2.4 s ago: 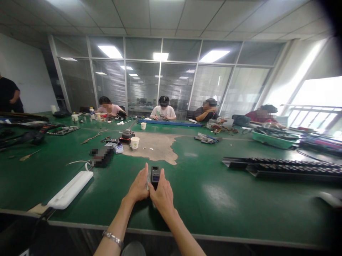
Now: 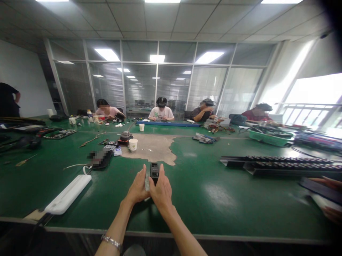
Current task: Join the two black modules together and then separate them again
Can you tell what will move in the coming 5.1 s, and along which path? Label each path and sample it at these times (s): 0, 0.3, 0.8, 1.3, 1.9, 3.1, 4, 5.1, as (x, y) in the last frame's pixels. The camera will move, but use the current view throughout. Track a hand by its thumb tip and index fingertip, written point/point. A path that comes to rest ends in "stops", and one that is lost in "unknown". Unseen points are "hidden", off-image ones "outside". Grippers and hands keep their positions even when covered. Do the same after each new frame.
black plastic module housing: (154, 173) (154, 175) (154, 177) (158, 170) (173, 178) (158, 173) (154, 178) (172, 178)
right hand: (153, 178)/(163, 165) (153, 181)/(163, 167) (152, 184)/(163, 170) (157, 174)/(168, 163) (172, 183)/(182, 172) (157, 178)/(167, 165) (151, 184)/(162, 170) (169, 184)/(180, 172)

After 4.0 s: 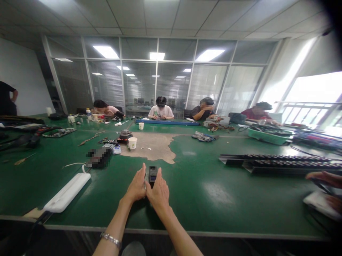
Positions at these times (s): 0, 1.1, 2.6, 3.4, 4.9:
black plastic module housing: (153, 176) (171, 176) (155, 170) (152, 175) (171, 176)
left hand: (148, 184)/(144, 164) (154, 190)/(145, 164) (134, 209)/(142, 204) (149, 187)/(142, 164) (155, 192)/(145, 165)
right hand: (150, 182)/(161, 168) (168, 182)/(179, 170) (154, 174)/(166, 162) (150, 182)/(162, 168) (167, 182)/(179, 170)

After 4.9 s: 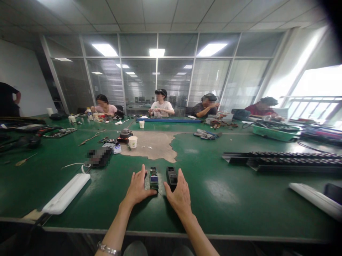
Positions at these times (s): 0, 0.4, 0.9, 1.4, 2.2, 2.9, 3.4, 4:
black plastic module housing: (172, 176) (167, 172) (153, 171) (152, 176) (165, 169) (170, 177) (170, 176) (154, 171)
left hand: (155, 192)/(144, 165) (156, 193)/(141, 164) (150, 185)/(140, 165) (147, 184)/(141, 165) (154, 193)/(141, 165) stops
right hand: (168, 182)/(180, 170) (165, 177)/(176, 165) (150, 175)/(160, 162) (150, 182)/(160, 168) (162, 173)/(174, 162) (167, 183)/(179, 170) (168, 182)/(177, 170) (153, 175)/(162, 162)

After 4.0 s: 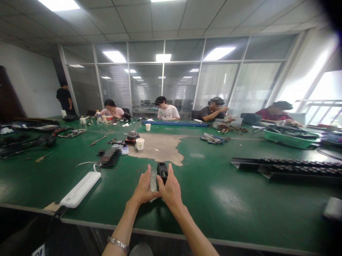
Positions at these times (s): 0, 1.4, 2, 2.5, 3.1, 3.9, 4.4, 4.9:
black plastic module housing: (162, 172) (162, 173) (179, 178) (179, 180) (171, 174) (160, 177) (162, 174) (176, 178)
right hand: (161, 176)/(170, 164) (159, 178)/(171, 167) (178, 183)/(187, 172) (177, 184)/(188, 174) (170, 178)/(181, 167) (159, 185)/(168, 172) (160, 179)/(170, 167) (175, 183)/(186, 172)

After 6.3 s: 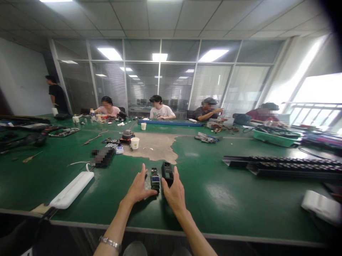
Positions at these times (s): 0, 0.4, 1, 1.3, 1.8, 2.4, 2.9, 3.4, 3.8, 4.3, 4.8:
black plastic module housing: (167, 173) (154, 173) (154, 176) (154, 175) (171, 176) (170, 177) (170, 176) (156, 171) (154, 174) (155, 176) (167, 170)
left hand: (156, 193)/(143, 165) (153, 189)/(142, 164) (150, 186)/(144, 165) (151, 187)/(144, 164) (155, 192)/(144, 165) (156, 190)/(146, 165) (156, 194)/(144, 165) (153, 190)/(143, 165) (152, 188)/(143, 165) (149, 187)/(146, 165) (155, 191)/(146, 165)
right hand: (166, 179)/(176, 167) (153, 178)/(162, 165) (152, 181)/(161, 169) (153, 180)/(161, 168) (170, 179)/(181, 169) (167, 184)/(178, 171) (169, 181)/(178, 169) (154, 177)/(164, 165) (152, 181)/(163, 168) (153, 184)/(162, 171) (165, 176)/(175, 165)

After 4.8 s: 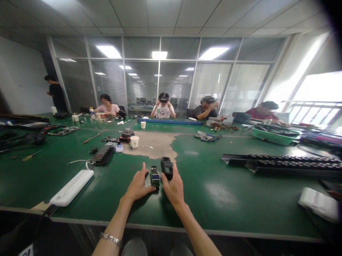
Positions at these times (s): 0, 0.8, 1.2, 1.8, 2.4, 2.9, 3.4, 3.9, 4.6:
black plastic module housing: (167, 168) (170, 175) (169, 175) (157, 171) (153, 174) (154, 174) (168, 172) stops
left hand: (155, 189)/(145, 163) (154, 188)/(143, 163) (154, 188)/(143, 163) (154, 189)/(141, 162) (149, 184)/(141, 163) (150, 184)/(143, 163) (154, 189)/(143, 163) stops
right hand: (165, 174)/(175, 163) (168, 181)/(176, 171) (165, 181)/(177, 169) (156, 174)/(166, 163) (152, 181)/(161, 168) (151, 179)/(161, 167) (167, 177)/(178, 167) (167, 181)/(178, 170) (167, 181)/(175, 169)

